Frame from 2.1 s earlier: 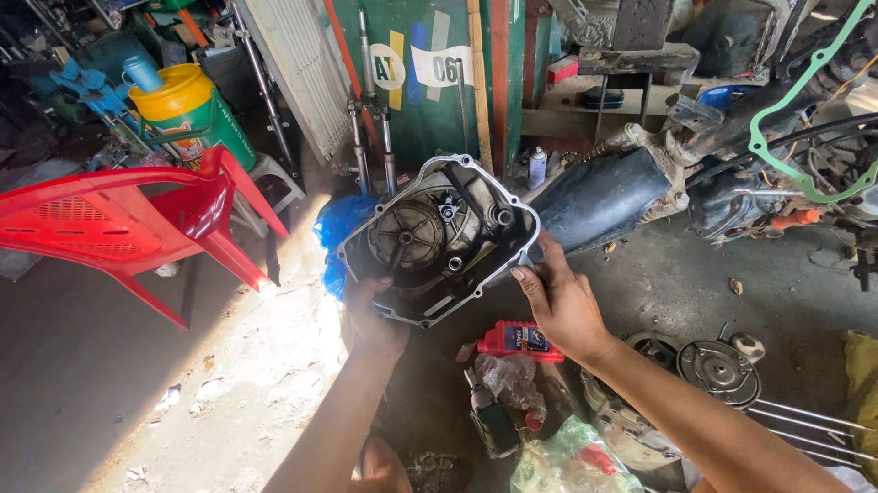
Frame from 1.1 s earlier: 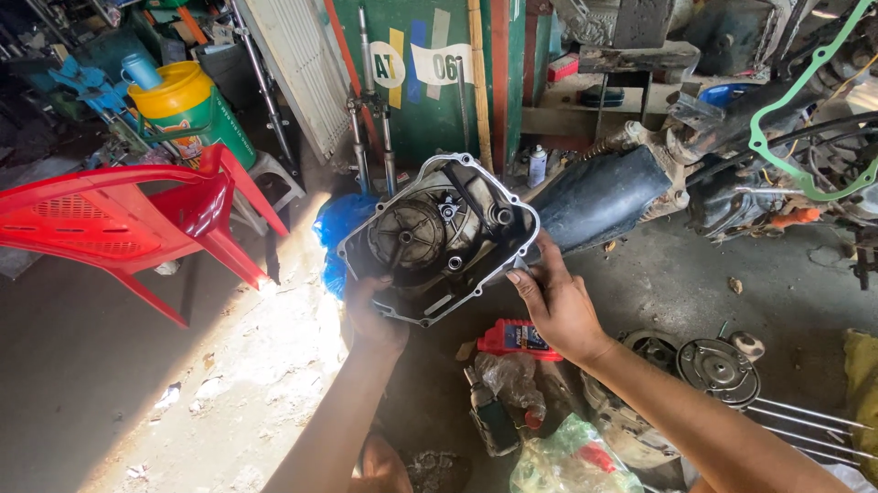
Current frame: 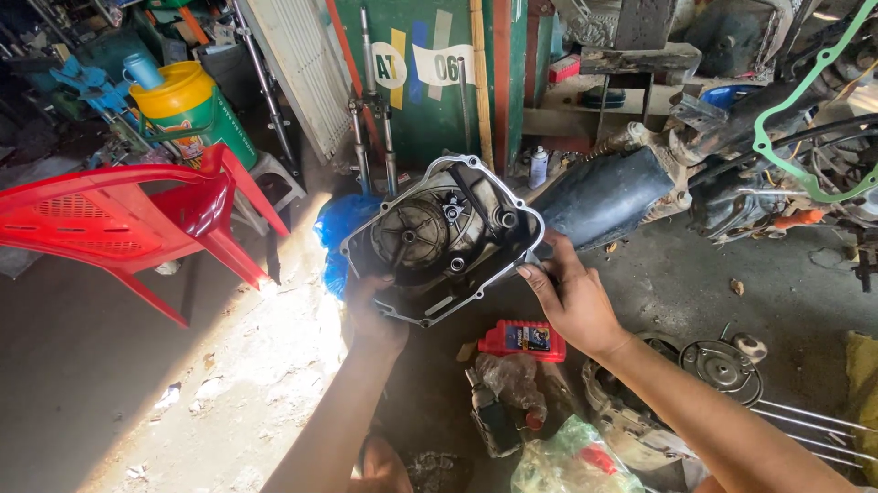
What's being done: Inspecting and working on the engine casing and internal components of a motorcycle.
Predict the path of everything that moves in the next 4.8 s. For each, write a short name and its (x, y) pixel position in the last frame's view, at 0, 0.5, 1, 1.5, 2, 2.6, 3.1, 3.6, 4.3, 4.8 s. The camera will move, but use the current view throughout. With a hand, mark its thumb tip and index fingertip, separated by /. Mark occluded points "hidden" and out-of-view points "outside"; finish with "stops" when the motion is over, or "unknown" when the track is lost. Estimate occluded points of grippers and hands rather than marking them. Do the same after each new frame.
blue utility knife: (550, 273) (549, 276) (554, 271) (553, 271) (553, 275) (562, 267) (566, 255) (561, 367) (506, 318) (515, 308)
right hand: (524, 268)/(539, 231) (523, 276)/(540, 232) (528, 270)/(541, 229) (528, 269)/(544, 232) (528, 276)/(545, 242) (538, 268)/(547, 243) (549, 254)/(553, 236) (529, 279)/(513, 308) (493, 299)/(486, 293) (500, 301)/(502, 296)

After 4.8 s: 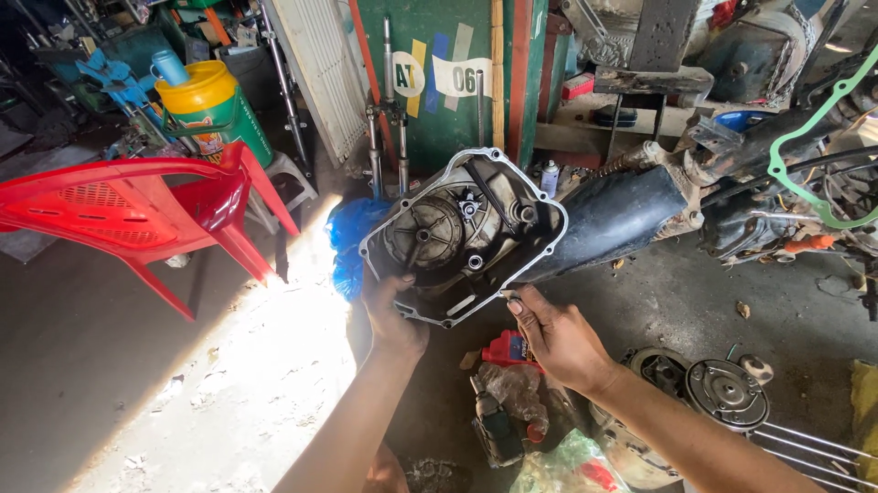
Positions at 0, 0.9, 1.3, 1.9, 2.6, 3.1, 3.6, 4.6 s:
metal engine side cover: (462, 237) (468, 234) (470, 236) (467, 233) (473, 232) (480, 235) (475, 228) (490, 231)
blue utility knife: (527, 315) (530, 313) (528, 312) (529, 310) (516, 323) (531, 318) (516, 316) (537, 350)
left hand: (404, 280)/(388, 231) (407, 276)/(396, 226) (409, 278)/(396, 226) (408, 278)/(393, 232) (411, 277)/(398, 233) (424, 282)/(407, 235) (422, 277)/(411, 244) (447, 286)/(421, 248)
right hand: (513, 308)/(514, 302) (518, 309)/(519, 307) (520, 312)/(520, 310) (519, 311)/(523, 307) (515, 330)/(504, 309) (526, 319)/(515, 309) (512, 318)/(511, 324) (514, 286)/(522, 297)

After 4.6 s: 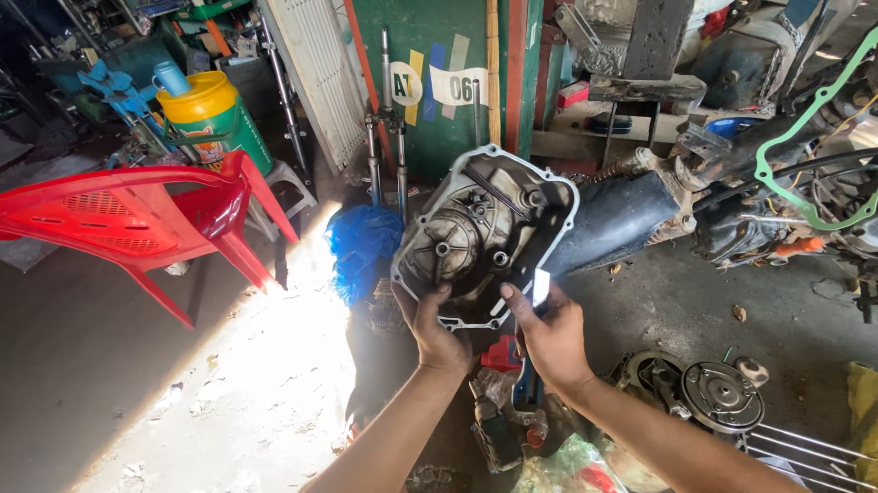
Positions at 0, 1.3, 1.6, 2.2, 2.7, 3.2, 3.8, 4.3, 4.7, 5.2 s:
metal engine side cover: (481, 237) (444, 214) (424, 208) (440, 212) (440, 213) (440, 217) (444, 217) (444, 217) (433, 215) (427, 216)
blue utility knife: (530, 353) (565, 308) (530, 312) (524, 308) (524, 304) (518, 313) (519, 311) (526, 306) (499, 339) (517, 324)
left hand: (440, 292)/(415, 255) (419, 285)/(407, 231) (405, 282)/(385, 238) (419, 288)/(397, 233) (421, 287)/(405, 237) (420, 289)/(396, 236) (423, 292)/(394, 231) (426, 291)/(398, 237) (425, 290)/(410, 256) (428, 290)/(405, 258)
right hand: (506, 291)/(514, 302) (578, 266)/(551, 275) (528, 311)/(526, 298) (522, 308)/(518, 289) (524, 307)/(520, 288) (518, 315)/(513, 294) (522, 314)/(517, 299) (522, 309)/(519, 291) (505, 342)/(482, 325) (514, 315)/(512, 302)

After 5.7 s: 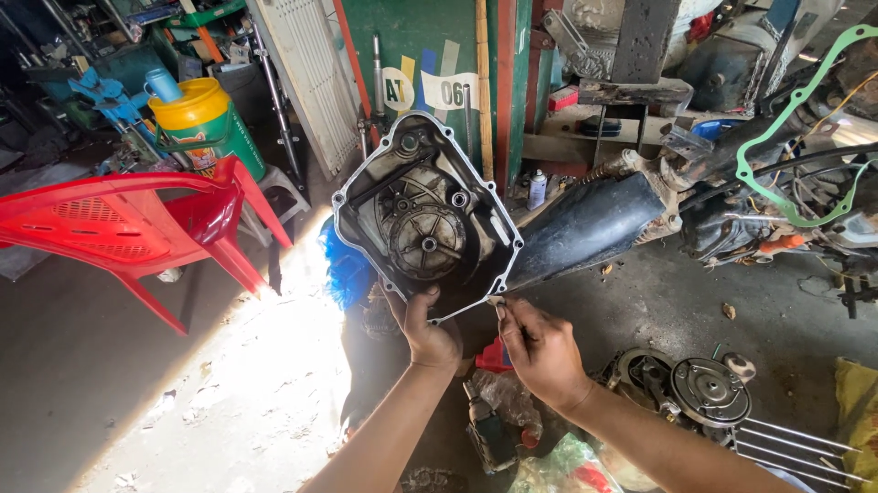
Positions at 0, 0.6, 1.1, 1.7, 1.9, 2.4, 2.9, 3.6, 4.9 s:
blue utility knife: (506, 316) (548, 288) (546, 295) (560, 300) (563, 296) (563, 297) (562, 300) (564, 301) (555, 302)
left hand: (430, 293)/(404, 256) (416, 288)/(400, 257) (423, 292)/(405, 244) (417, 291)/(395, 245) (417, 289)/(391, 245) (414, 290)/(393, 240) (410, 288)/(389, 237) (410, 286)/(396, 238) (405, 283)/(389, 242)
right hand: (504, 316)/(497, 298) (540, 281)/(530, 284) (534, 295)/(532, 272) (520, 294)/(524, 258) (523, 292)/(527, 259) (526, 297)/(523, 262) (521, 304)/(520, 267) stops

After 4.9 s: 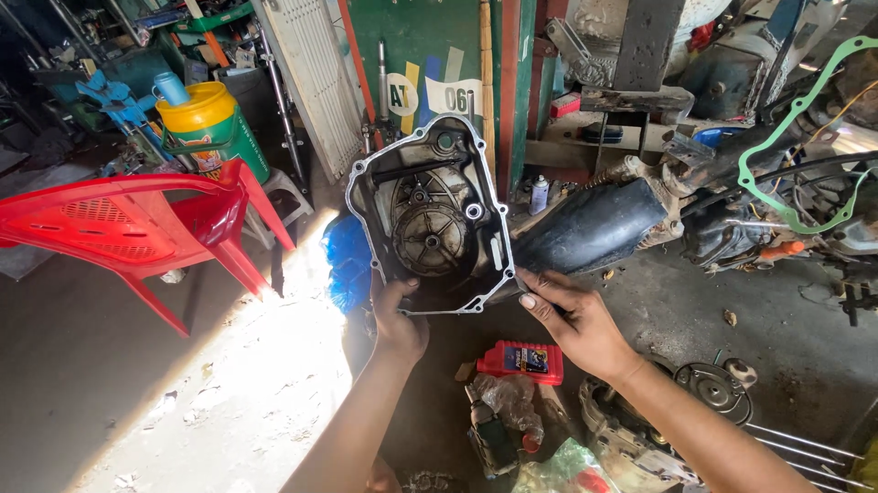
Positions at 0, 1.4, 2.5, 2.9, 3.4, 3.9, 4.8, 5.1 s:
metal engine side cover: (431, 218) (436, 222) (461, 233) (503, 267) (498, 249) (474, 261) (497, 274) (431, 254)
blue utility knife: (556, 304) (560, 307) (575, 301) (569, 300) (540, 331) (541, 315) (575, 334) (753, 416)
left hand: (407, 284)/(391, 245) (416, 290)/(400, 243) (424, 292)/(406, 238) (454, 296)/(436, 243) (401, 283)/(434, 264) (367, 264)/(413, 237) (479, 326)/(444, 247) (399, 274)/(391, 244)
right hand: (526, 303)/(521, 273) (523, 307)/(527, 275) (542, 277)/(553, 244) (543, 282)/(547, 273) (526, 286)/(521, 295) (511, 302)/(513, 327) (534, 274)/(531, 270) (763, 329)/(749, 335)

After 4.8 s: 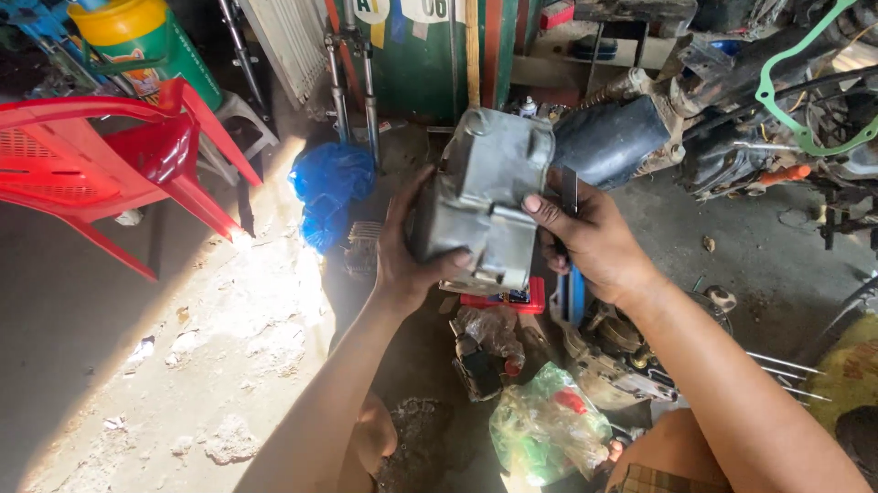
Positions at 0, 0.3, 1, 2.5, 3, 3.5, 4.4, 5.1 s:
metal engine side cover: (487, 201) (411, 180) (446, 183) (471, 202) (424, 191) (373, 183) stops
blue utility knife: (571, 267) (745, 346) hidden hidden hidden hidden hidden hidden
translucent white plastic bag: hidden (742, 422) (742, 422) hidden hidden hidden (492, 296) (505, 297)
left hand: (467, 260)/(426, 170) (375, 202)/(365, 169) (390, 216)/(401, 183) (426, 229)/(430, 181) (389, 217)/(387, 178) (346, 208)/(331, 173) (345, 207)/(326, 173) (352, 204)/(331, 174)
right hand: (529, 202)/(525, 196) (769, 258)/(752, 265) (718, 473)/(738, 491) unknown

